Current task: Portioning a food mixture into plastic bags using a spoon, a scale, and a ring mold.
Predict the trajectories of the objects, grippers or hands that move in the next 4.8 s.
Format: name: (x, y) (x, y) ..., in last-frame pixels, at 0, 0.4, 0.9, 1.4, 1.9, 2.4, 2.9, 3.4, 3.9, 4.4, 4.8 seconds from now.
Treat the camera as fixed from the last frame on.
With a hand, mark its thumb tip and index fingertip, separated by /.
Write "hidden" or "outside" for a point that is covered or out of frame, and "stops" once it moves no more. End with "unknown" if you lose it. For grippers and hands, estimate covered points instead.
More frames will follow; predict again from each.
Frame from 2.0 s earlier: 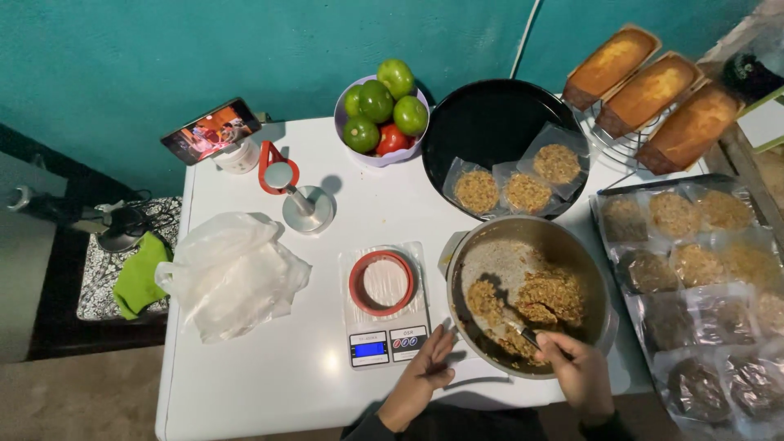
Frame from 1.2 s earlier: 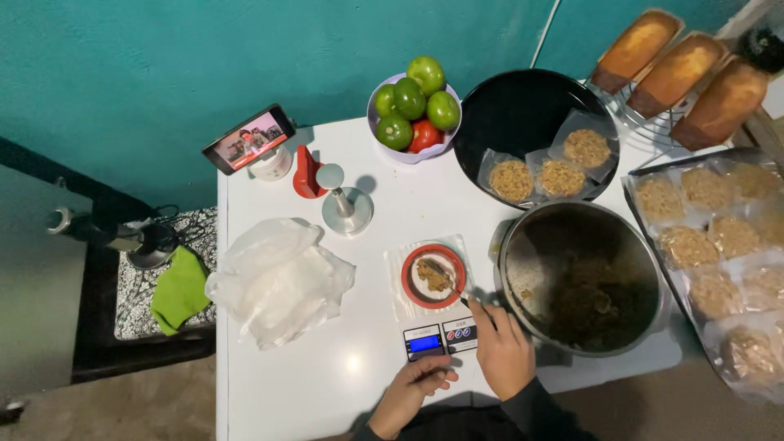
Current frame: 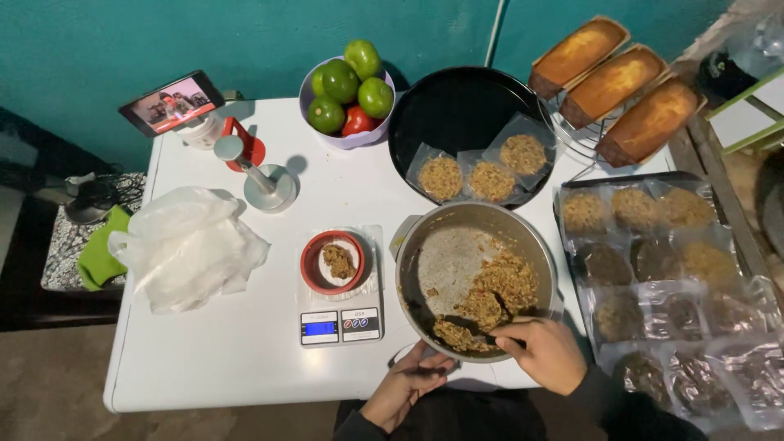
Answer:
metal spoon with black handle: (488, 338) (487, 335) (459, 285) (354, 292) (340, 290) (451, 284) (447, 282) (488, 319) (482, 315) (504, 333) (500, 335)
left hand: (438, 377)/(436, 337) (442, 372)/(438, 334) (375, 365)/(388, 351) (303, 359)/(323, 351) (305, 359)/(325, 353) (344, 357)/(360, 350) (391, 362)/(402, 351) (402, 358)/(412, 348) (409, 357)/(419, 346) (407, 352)/(417, 341) (404, 350)/(414, 338)
right hand: (499, 342)/(494, 332) (510, 341)/(502, 333) (468, 310)/(466, 296) (355, 320)/(362, 302) (342, 313)/(345, 299) (466, 301)/(467, 288) (472, 300)/(462, 291) (507, 357)/(505, 347) (517, 328)/(500, 313) (525, 339)/(513, 329) (523, 335)/(517, 333)

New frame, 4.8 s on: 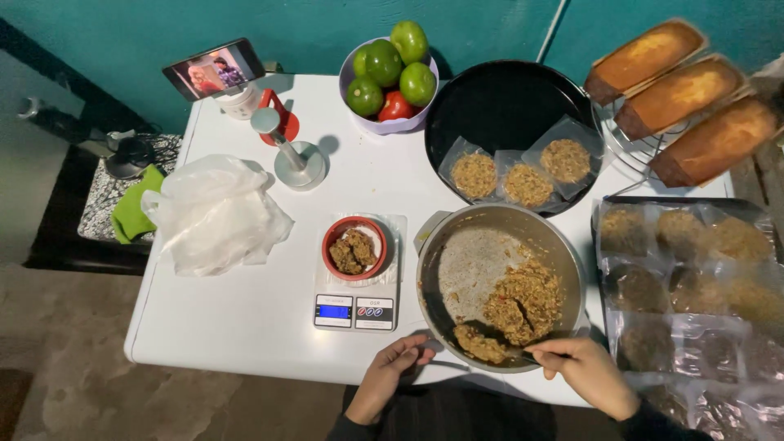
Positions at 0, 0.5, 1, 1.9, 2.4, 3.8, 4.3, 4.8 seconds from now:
metal spoon with black handle: (514, 352) (527, 319) (516, 349) (503, 328) (360, 264) (459, 309) (499, 358) (361, 275)
left hand: (414, 351)/(424, 340) (385, 346)/(397, 336) (355, 332)/(369, 326) (342, 332)/(357, 326) (309, 326)/(324, 319) (291, 310)/(307, 306) (280, 297)/(292, 289) (334, 291)/(311, 211)
right hand: (539, 356)/(533, 352) (550, 334)/(544, 322) (521, 354)/(528, 361) (520, 354)/(522, 346) (364, 283)/(371, 270) (456, 357)/(466, 344) (490, 398)/(504, 393) (366, 301)/(376, 285)

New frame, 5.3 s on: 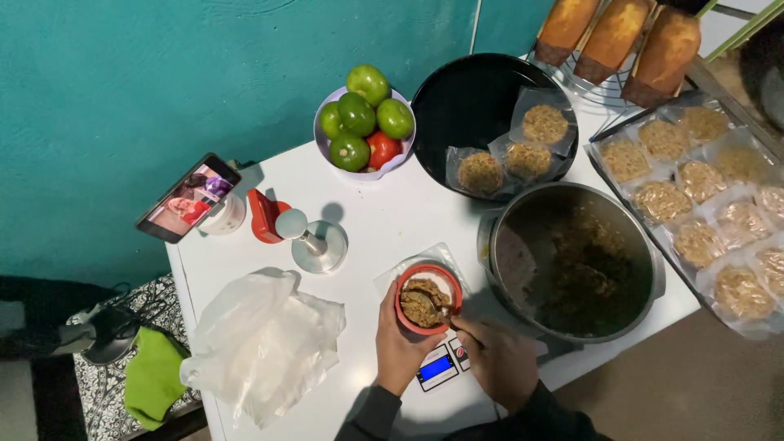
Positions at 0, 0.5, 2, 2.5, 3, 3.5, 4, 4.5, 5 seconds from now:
metal spoon with black handle: (446, 314) (493, 316) (451, 321) (463, 301) (455, 319) (463, 309) (450, 304) (463, 303) (428, 278)
left hand: (447, 334)/(396, 281) (447, 345)/(383, 283) (455, 334)/(409, 276) stops
right hand: (463, 334)/(457, 316) (524, 342)/(520, 326) (484, 335)/(472, 324) (478, 326)/(477, 318) (473, 334)/(474, 326) (474, 340)/(477, 322) (476, 337)/(471, 312) (494, 306)/(490, 291) (434, 269)/(442, 271)

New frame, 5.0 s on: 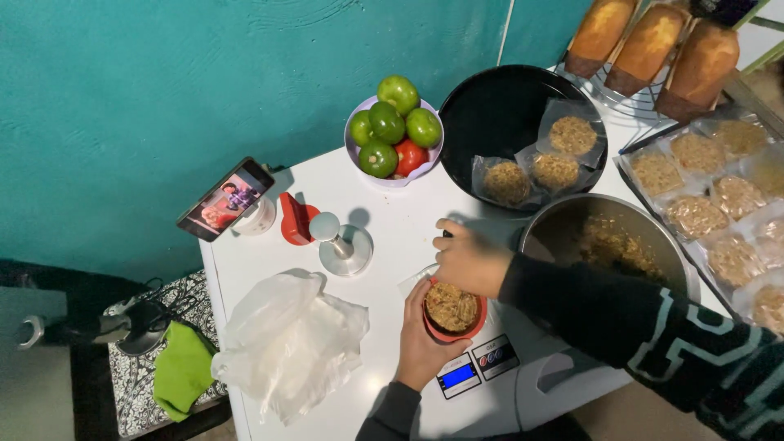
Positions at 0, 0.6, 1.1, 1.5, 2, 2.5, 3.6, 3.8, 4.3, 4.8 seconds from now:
metal spoon with black handle: (447, 284) (483, 311) (469, 322) (467, 305) (479, 335) (475, 304) (486, 316) (469, 317) (476, 322) (482, 318)
right hand: (453, 276)/(461, 278) (507, 334)/(496, 315) (498, 333)/(482, 317) (504, 326)/(482, 311) (499, 347)/(493, 322) (489, 290)/(480, 287) (509, 319)/(499, 314) (493, 333)/(488, 317) (502, 321)/(487, 313) (501, 336)/(498, 314)

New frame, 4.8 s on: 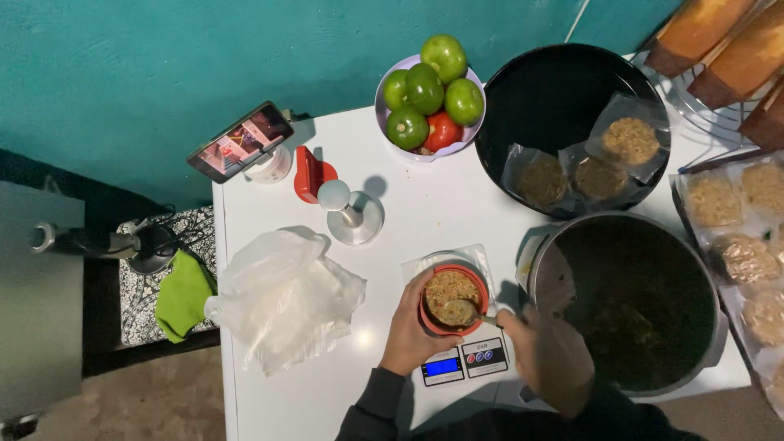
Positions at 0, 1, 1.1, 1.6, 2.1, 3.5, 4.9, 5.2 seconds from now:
metal spoon with black handle: (480, 317) (668, 339) (657, 336) (704, 344) stops
red ring mold: (454, 300) (451, 300) (451, 300) (448, 298) (441, 290) (419, 206) stops
left hand: (462, 341)/(432, 270) (408, 333)/(368, 293) (391, 336)/(360, 302) (416, 327)/(382, 289) (412, 328)/(369, 292) (374, 371)/(365, 366) (409, 289)/(394, 278) (412, 282)/(407, 285)
right hand: (496, 342)/(498, 318) (658, 338)/(672, 312) (663, 339)/(685, 310) (452, 344)/(454, 270) (438, 333)/(442, 249) (401, 373)/(362, 319) (440, 316)/(465, 270) (501, 327)/(510, 310)

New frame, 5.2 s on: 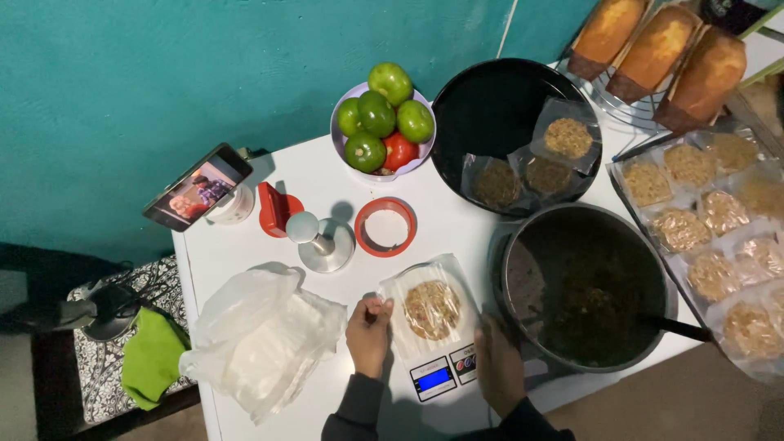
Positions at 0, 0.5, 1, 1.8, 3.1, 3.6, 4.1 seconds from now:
clear plastic wrapper with grain patty: (431, 310) (437, 313) (433, 315) (428, 317) (463, 145) stops
left hand: (388, 303)/(383, 307) (391, 303)/(391, 306) (392, 307)/(390, 314) (385, 323)/(387, 321) (441, 151)/(437, 155) (443, 151)/(436, 153) (443, 163)/(436, 168)
right hand: (478, 335)/(485, 316) (476, 325)/(476, 328) (472, 321)/(476, 324) (465, 313)/(467, 313) (485, 135)/(483, 138) (488, 136)/(488, 136) (466, 163)/(456, 122)

